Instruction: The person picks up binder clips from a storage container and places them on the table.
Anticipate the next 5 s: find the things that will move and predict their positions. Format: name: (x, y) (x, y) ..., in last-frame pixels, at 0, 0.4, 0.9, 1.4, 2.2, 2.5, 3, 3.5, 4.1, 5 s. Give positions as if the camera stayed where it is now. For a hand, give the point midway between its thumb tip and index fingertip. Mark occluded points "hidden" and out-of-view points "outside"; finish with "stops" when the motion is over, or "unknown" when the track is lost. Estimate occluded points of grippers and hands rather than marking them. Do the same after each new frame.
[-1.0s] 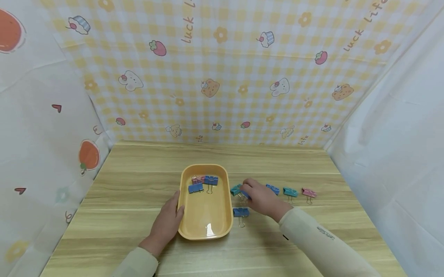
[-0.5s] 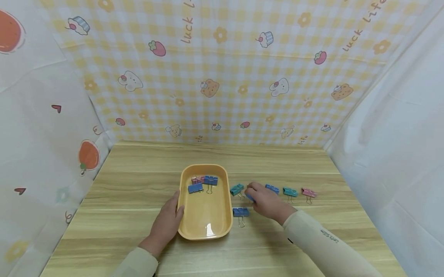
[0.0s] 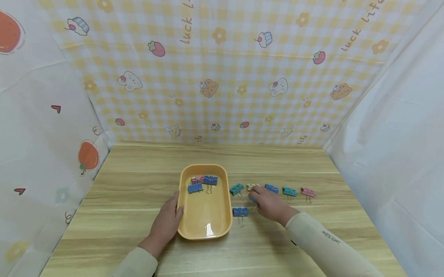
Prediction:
blue binder clip: (253, 200) (255, 204) (257, 206) (257, 209) (257, 210) (258, 210) (258, 209) (259, 210) (259, 210) hidden
right hand: (252, 203) (253, 207) (253, 210) (254, 212) (254, 213) (253, 214) (249, 207) (244, 198) (229, 188) (207, 182)

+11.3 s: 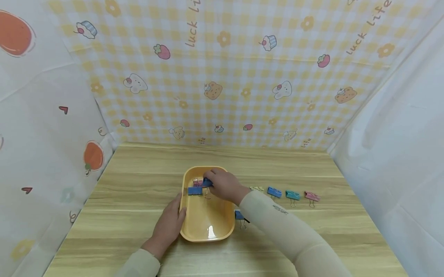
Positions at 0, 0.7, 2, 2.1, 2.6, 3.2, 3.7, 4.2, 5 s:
blue binder clip: (207, 183) (218, 182) (246, 186) (248, 187) (258, 190) (268, 197) (277, 202) (279, 207) (281, 212)
right hand: (204, 184) (213, 183) (242, 188) (244, 188) (255, 191) (265, 199) (274, 204) (276, 209) (278, 214)

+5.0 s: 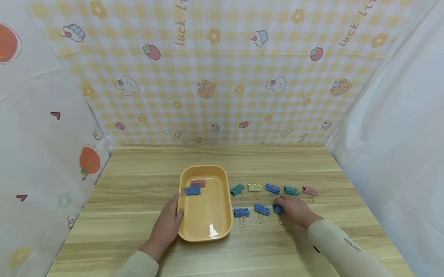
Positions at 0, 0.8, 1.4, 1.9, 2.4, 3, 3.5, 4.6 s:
right hand: (276, 211) (275, 212) (269, 200) (259, 195) (246, 188) (223, 183) (203, 184) (187, 189)

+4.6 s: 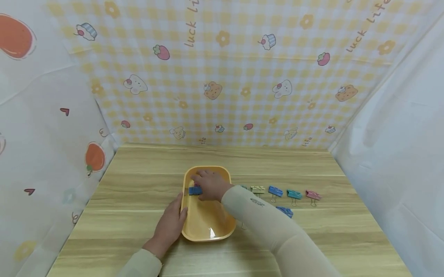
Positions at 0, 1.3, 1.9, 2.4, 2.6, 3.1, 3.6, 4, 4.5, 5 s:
blue binder clip: (196, 191) (193, 196) (194, 200) (193, 203) (192, 204) hidden hidden hidden hidden (194, 206)
right hand: (191, 189) (189, 194) (193, 200) (190, 201) (190, 203) (191, 202) (189, 205) (189, 205) (191, 207) (191, 209)

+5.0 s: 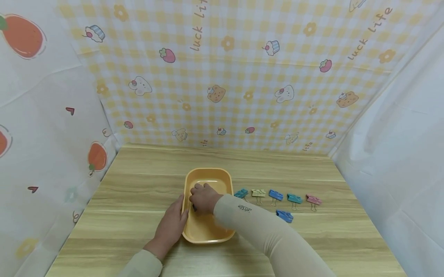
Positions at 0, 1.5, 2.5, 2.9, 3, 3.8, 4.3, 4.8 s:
blue binder clip: (195, 208) (198, 202) (211, 190) (221, 185) (224, 185) (251, 184) (265, 186) (279, 192)
right hand: (192, 211) (195, 205) (207, 192) (217, 188) (220, 187) (247, 185) (261, 187) (274, 194)

